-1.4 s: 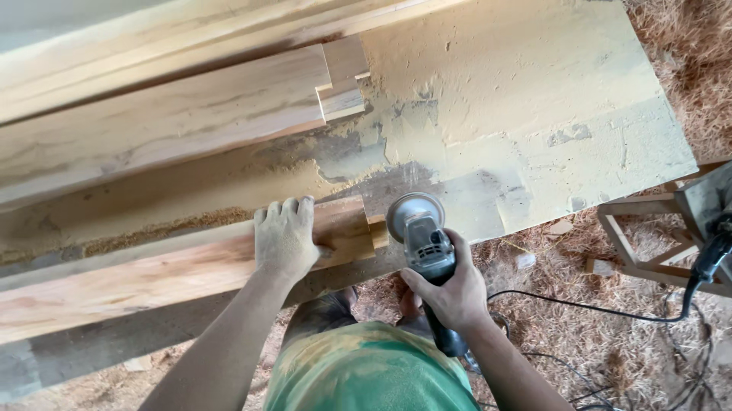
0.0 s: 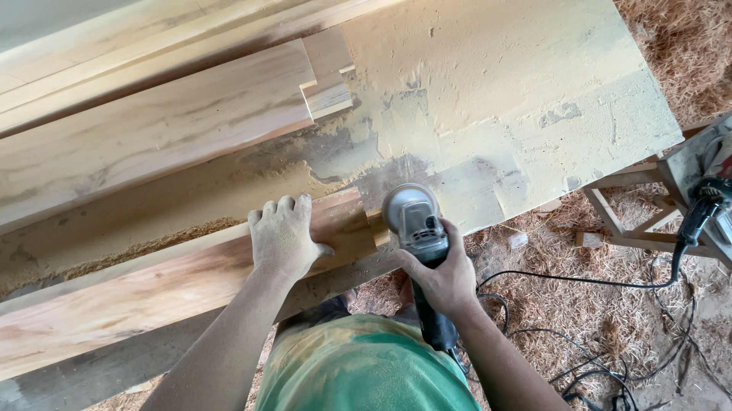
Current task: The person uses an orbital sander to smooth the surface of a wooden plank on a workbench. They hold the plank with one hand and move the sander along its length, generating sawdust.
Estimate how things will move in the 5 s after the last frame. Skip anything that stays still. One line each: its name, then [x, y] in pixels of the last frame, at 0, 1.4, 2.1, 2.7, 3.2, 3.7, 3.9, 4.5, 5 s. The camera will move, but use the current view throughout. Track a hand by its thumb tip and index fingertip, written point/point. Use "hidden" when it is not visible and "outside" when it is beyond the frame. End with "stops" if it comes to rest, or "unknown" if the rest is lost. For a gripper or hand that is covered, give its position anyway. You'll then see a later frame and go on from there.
wooden plank with notched ends: [177, 285] [181, 286] [183, 302] [192, 315] [197, 323] [196, 326] [199, 325] stops
dark green angle grinder sander: [424, 247] [414, 249] [423, 262] [458, 270] [461, 271] [427, 272] [427, 272] [427, 270] [453, 273]
left hand: [333, 254]/[306, 207] [336, 255]/[310, 206] [317, 272]/[312, 232] [333, 283]/[324, 249] [336, 294]/[342, 255] [338, 304]/[349, 255] [340, 301]/[350, 255] stops
right hand: [398, 257]/[441, 220] [390, 265]/[430, 225] [398, 280]/[442, 236] [429, 274]/[474, 242] [435, 288]/[477, 244] [399, 289]/[441, 242] [399, 288]/[441, 243] [398, 285]/[441, 243] [424, 278]/[468, 246]

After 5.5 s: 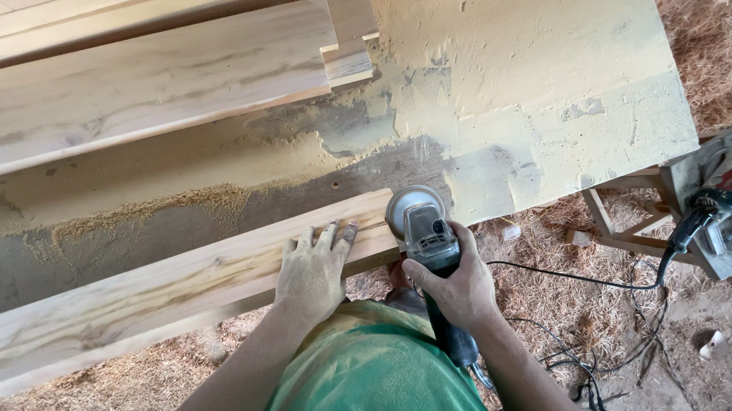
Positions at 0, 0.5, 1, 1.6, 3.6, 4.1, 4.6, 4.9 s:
wooden plank with notched ends: [189, 292] [193, 291] [195, 295] [199, 294] [129, 288] [61, 323] outside [220, 246]
dark green angle grinder sander: [435, 253] [459, 260] [437, 257] [454, 261] hidden hidden [524, 237] [535, 291]
left hand: [333, 273]/[348, 220] [339, 283]/[351, 228] [340, 286]/[358, 237] [352, 285]/[362, 239] [60, 294]/[44, 329] outside/[31, 351] outside [229, 266]/[193, 238]
right hand: [408, 267]/[452, 224] [433, 265]/[477, 232] [411, 272]/[453, 229] [426, 265]/[467, 230] unknown

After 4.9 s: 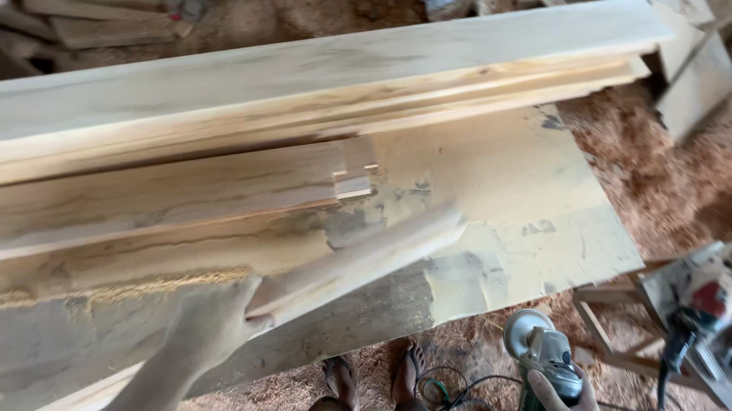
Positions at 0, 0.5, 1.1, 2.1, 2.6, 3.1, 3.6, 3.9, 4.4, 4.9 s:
wooden plank with notched ends: [269, 306] [262, 323] [293, 290] [287, 289] [291, 288] [290, 291] [296, 297] [292, 301] [295, 302] [304, 337]
dark green angle grinder sander: [549, 368] [541, 365] [505, 287] [493, 279] [510, 282] [497, 282] [500, 285] [510, 290] [499, 293] [530, 316]
left hand: [275, 322]/[248, 299] [326, 319]/[316, 280] [385, 278]/[370, 248] [392, 281]/[369, 247] [393, 279]/[370, 246] [393, 280]/[371, 249] [390, 287]/[376, 259] [387, 290]/[375, 266] [386, 293]/[376, 274] [398, 340]/[395, 293]
right hand: [537, 374]/[562, 359] [528, 366]/[550, 350] [488, 297]/[517, 266] [476, 289]/[502, 258] [492, 285]/[515, 264] [482, 291]/[505, 265] [483, 296]/[508, 265] [491, 294]/[519, 271] [482, 299]/[508, 271] [512, 318]/[540, 295]

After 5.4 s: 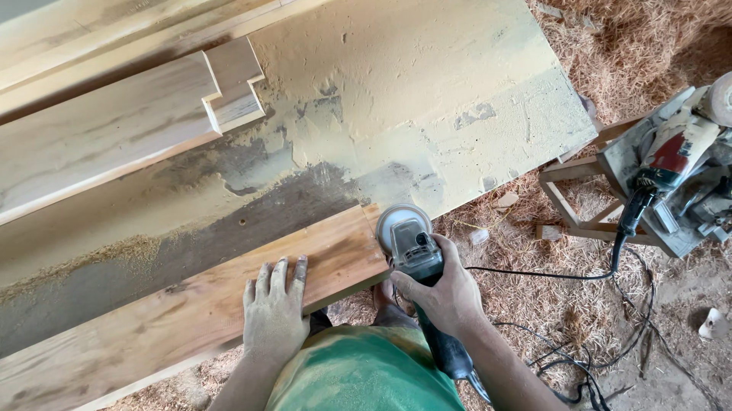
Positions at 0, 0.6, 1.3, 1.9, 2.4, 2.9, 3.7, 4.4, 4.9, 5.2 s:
wooden plank with notched ends: [192, 317] [192, 319] [190, 321] [190, 323] [189, 330] [190, 328] [144, 300] [142, 306] [150, 308] [126, 283]
dark green angle grinder sander: [421, 267] [422, 265] [422, 258] [441, 264] [422, 270] [429, 268] [492, 284] [482, 293] [479, 289] [490, 296]
left hand: [297, 315]/[301, 254] [296, 310]/[301, 254] [300, 306]/[299, 248] [304, 314]/[306, 257] [304, 318]/[309, 263] [305, 317]/[313, 266] [241, 283]/[217, 263] [255, 276]/[221, 204] [267, 307]/[269, 215] [235, 271]/[239, 220]
right hand: [395, 281]/[438, 238] [396, 280]/[438, 234] [400, 275]/[439, 230] [415, 269]/[456, 232] [398, 281]/[437, 240] [402, 274]/[447, 235] [471, 282]/[508, 261] [461, 297]/[505, 273] [459, 299]/[503, 265] [471, 306]/[507, 272]

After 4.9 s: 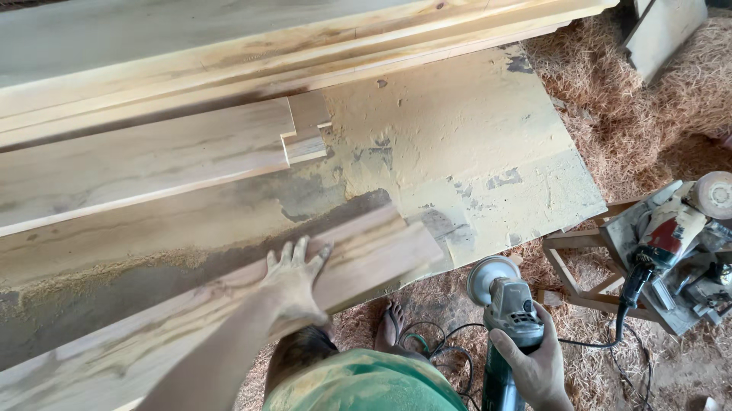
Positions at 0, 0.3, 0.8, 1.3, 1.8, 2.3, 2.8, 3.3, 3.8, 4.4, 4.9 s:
wooden plank with notched ends: [217, 320] [203, 294] [213, 309] [213, 307] [215, 310] [215, 313] [213, 318] [216, 317] [217, 311] [217, 306] [213, 298]
dark green angle grinder sander: [512, 325] [522, 332] [484, 267] [455, 265] [454, 268] [477, 276] [464, 279] [466, 279] [470, 273] [469, 262] [450, 247]
left hand: [323, 328]/[327, 244] [301, 290]/[300, 246] [304, 296]/[289, 273] [313, 297]/[290, 262] [312, 299]/[290, 266] [304, 302]/[290, 278] [300, 303]/[292, 288] [300, 304]/[292, 288] [301, 300]/[290, 277] [311, 295]/[292, 260] [313, 283]/[294, 246]
right hand: [497, 332]/[530, 306] [508, 340]/[535, 312] [465, 289]/[495, 250] [433, 286]/[466, 244] [431, 287]/[466, 246] [457, 285]/[489, 252] [441, 294]/[476, 253] [445, 293]/[474, 254] [450, 287]/[485, 250] [448, 273]/[481, 241] [430, 261]/[461, 225]

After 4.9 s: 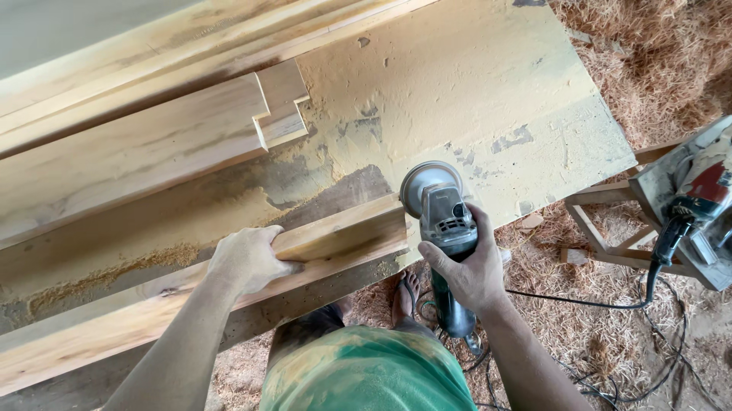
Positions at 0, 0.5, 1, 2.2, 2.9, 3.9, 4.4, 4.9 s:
wooden plank with notched ends: [194, 292] [201, 295] [216, 321] [212, 327] [217, 321] stops
dark green angle grinder sander: [447, 232] [486, 246] [497, 290] [467, 292] [498, 293] [494, 295] [473, 295] [491, 296]
left hand: [301, 273]/[281, 232] [302, 274]/[283, 246] [300, 325]/[305, 273] [298, 330]/[305, 275] [296, 322]/[303, 273] [300, 325]/[308, 272] [308, 325]/[315, 278] [310, 325]/[318, 277]
right hand: [424, 249]/[462, 206] [467, 252]/[501, 221] [475, 304]/[514, 259] [437, 309]/[475, 261] [473, 299]/[511, 262] [471, 302]/[509, 266] [446, 305]/[484, 263] [460, 298]/[496, 264]

